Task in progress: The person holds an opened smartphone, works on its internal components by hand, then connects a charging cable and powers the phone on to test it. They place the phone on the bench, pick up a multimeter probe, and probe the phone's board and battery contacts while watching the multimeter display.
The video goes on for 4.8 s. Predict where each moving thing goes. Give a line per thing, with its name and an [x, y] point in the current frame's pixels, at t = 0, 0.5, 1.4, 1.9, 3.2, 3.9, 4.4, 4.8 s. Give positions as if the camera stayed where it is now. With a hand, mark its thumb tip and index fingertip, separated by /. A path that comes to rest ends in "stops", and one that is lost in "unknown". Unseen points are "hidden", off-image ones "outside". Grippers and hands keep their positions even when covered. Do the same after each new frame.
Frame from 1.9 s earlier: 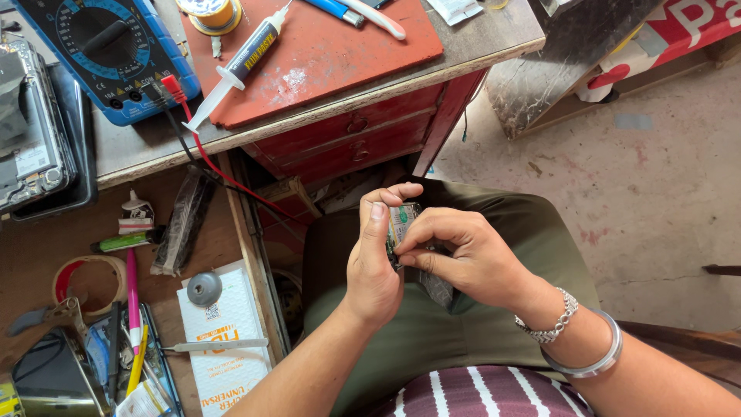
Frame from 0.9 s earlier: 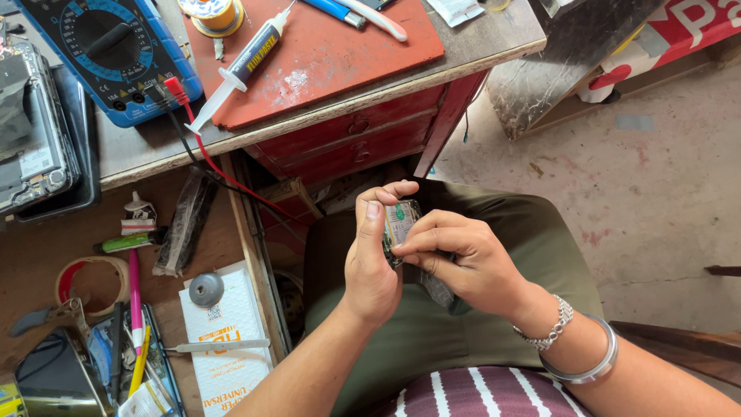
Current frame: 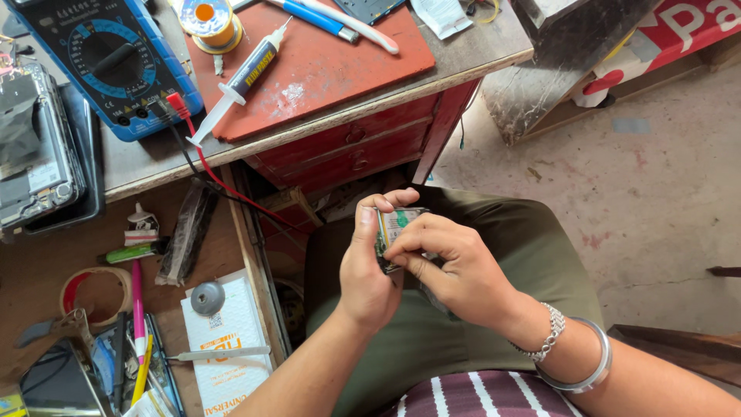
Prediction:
opened smartphone with white battery: [402, 232] [424, 235] [436, 227] [400, 198] [395, 197] [390, 191] stops
left hand: [364, 212]/[388, 212] [353, 200]/[386, 203] [437, 253]/[444, 237] [420, 228]/[417, 209] [416, 224]/[411, 207] [416, 229]/[408, 206] [423, 235]/[413, 213] [424, 234]/[415, 215]
right hand: [401, 260]/[396, 255] [474, 215]/[487, 188] [456, 184]/[454, 151] [474, 222]/[468, 210] [454, 254]/[456, 236] [459, 244]/[461, 222] [455, 236]/[451, 218] [452, 239]/[445, 220]

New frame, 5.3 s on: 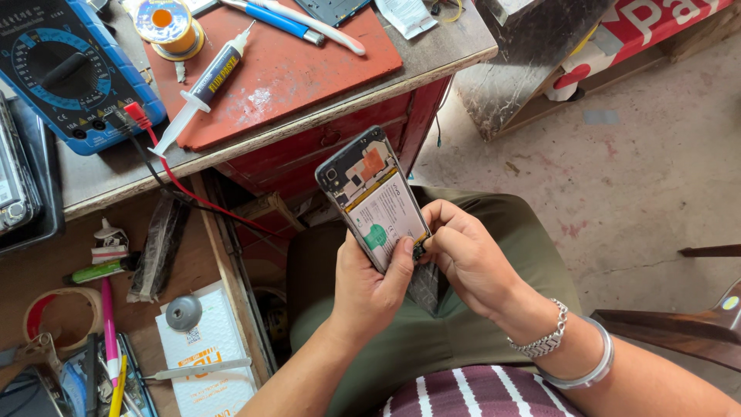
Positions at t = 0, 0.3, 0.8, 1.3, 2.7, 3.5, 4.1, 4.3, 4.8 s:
opened smartphone with white battery: [375, 202] [373, 200] [367, 195] [366, 195] [364, 190] [378, 187] [357, 184] stops
white charging cable: hidden hidden hidden hidden hidden [460, 7] [460, 7] [460, 7] [475, 23]
left hand: [408, 242]/[400, 221] [405, 241]/[396, 217] [399, 236]/[386, 211] [397, 232]/[388, 213] [390, 228]/[381, 200] [414, 242]/[389, 195] [390, 227]/[367, 191] stops
right hand: [428, 238]/[422, 228] [425, 236]/[421, 228] [420, 236]/[416, 226] [417, 235]/[412, 225] [419, 230]/[412, 215] [433, 222]/[425, 204] [462, 104]/[463, 87] [448, 83]/[456, 71] [456, 69]/[466, 71]

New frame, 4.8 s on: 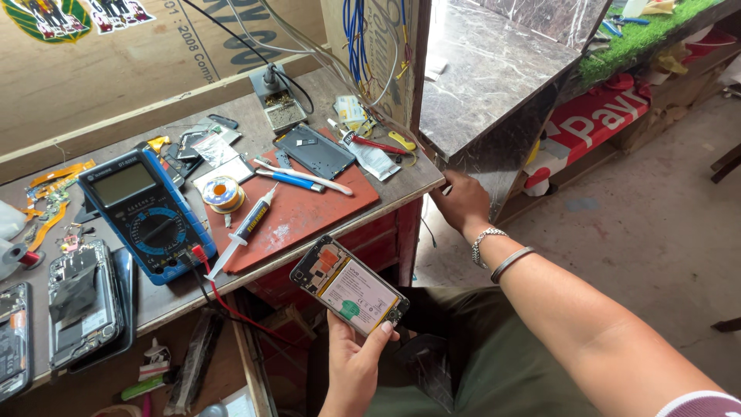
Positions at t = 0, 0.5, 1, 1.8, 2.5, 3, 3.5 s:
opened smartphone with white battery: [350, 287] [340, 283] [324, 281] [317, 296] [315, 293] [311, 296] [314, 300]
white charging cable: [426, 151] [464, 202] [473, 244] [405, 260] [406, 252] [413, 246] [412, 244]
left hand: [384, 324]/[361, 297] [379, 317]/[352, 289] [363, 310]/[337, 279] [361, 311]/[353, 291] [362, 309]/[354, 290] [370, 309]/[357, 294] [370, 310]/[359, 294]
right hand: [428, 182]/[438, 182] [489, 234]/[499, 224] [557, 243]/[559, 222] [396, 319]/[394, 301] [395, 307]/[385, 296] [401, 305]/[388, 296] [401, 305]/[389, 299]

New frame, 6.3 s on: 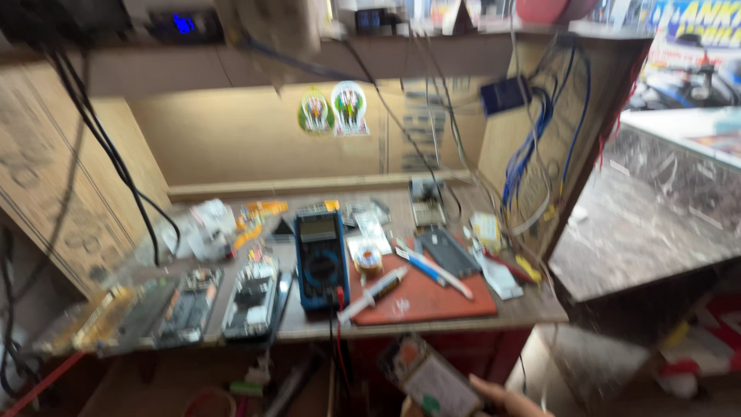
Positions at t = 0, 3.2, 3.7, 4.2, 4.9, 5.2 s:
opened smartphone with white battery: [431, 380] hidden hidden [437, 358] [452, 361] [454, 362]
white charging cable: [549, 359] [535, 347] stops
right hand: [476, 407]/[472, 371] [446, 351]/[447, 327] [459, 366]/[463, 344] unknown

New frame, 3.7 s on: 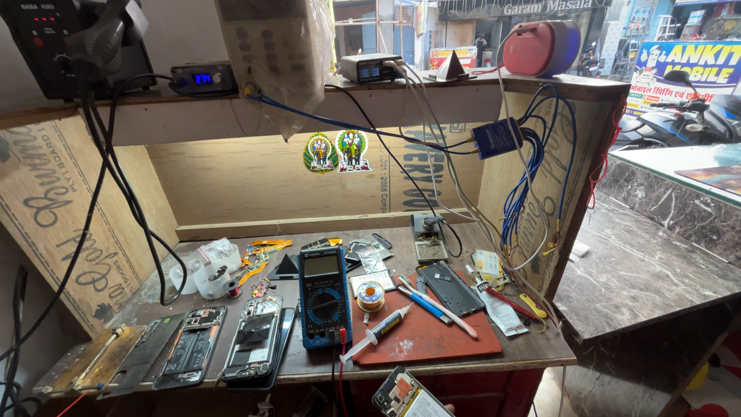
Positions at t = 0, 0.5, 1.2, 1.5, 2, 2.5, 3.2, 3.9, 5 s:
opened smartphone with white battery: hidden [449, 405] [465, 408] [466, 410] [467, 411] [451, 400] [451, 401] [452, 403] [443, 400]

